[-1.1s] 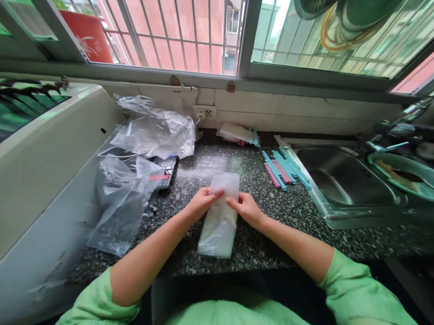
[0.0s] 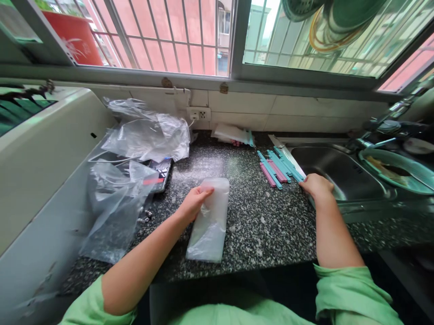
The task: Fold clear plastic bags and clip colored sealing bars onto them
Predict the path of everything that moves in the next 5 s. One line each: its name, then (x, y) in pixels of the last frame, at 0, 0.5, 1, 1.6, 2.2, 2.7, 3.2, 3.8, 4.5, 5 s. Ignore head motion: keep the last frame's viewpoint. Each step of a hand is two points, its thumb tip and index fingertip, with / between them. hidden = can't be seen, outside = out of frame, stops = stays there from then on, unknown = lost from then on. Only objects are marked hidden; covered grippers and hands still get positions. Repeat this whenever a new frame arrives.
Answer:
teal sealing bar: (292, 169) (292, 160) (224, 179) (210, 191) (213, 189) (216, 189) (217, 193) (215, 192) (214, 190) (217, 188)
left hand: (217, 189)/(216, 192) (212, 187)/(211, 190) (214, 189)/(212, 192) (219, 194)/(220, 195) (218, 195)/(216, 192) (210, 189)/(211, 190) (206, 178)/(207, 192) (206, 179)/(212, 187) (203, 177)/(206, 187) (200, 177)/(203, 186)
right hand: (300, 183)/(303, 185) (300, 172)/(303, 173) (245, 189)/(247, 189) (239, 196)/(237, 194) (236, 196)/(234, 194) (239, 196)/(237, 193) (240, 196)/(237, 193) (241, 194)/(236, 192) (243, 191)/(238, 189) (246, 187)/(244, 183)

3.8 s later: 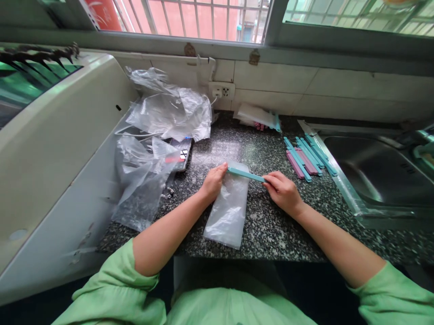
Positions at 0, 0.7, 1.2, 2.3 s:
teal sealing bar: (246, 175) (246, 171) (249, 169) (256, 167)
left hand: (229, 161)/(234, 171) (226, 159)/(228, 169) (223, 158)/(225, 168) unknown
right hand: (264, 181)/(259, 178) (268, 178)/(263, 175) (272, 174)/(270, 170) (277, 172)/(277, 167)

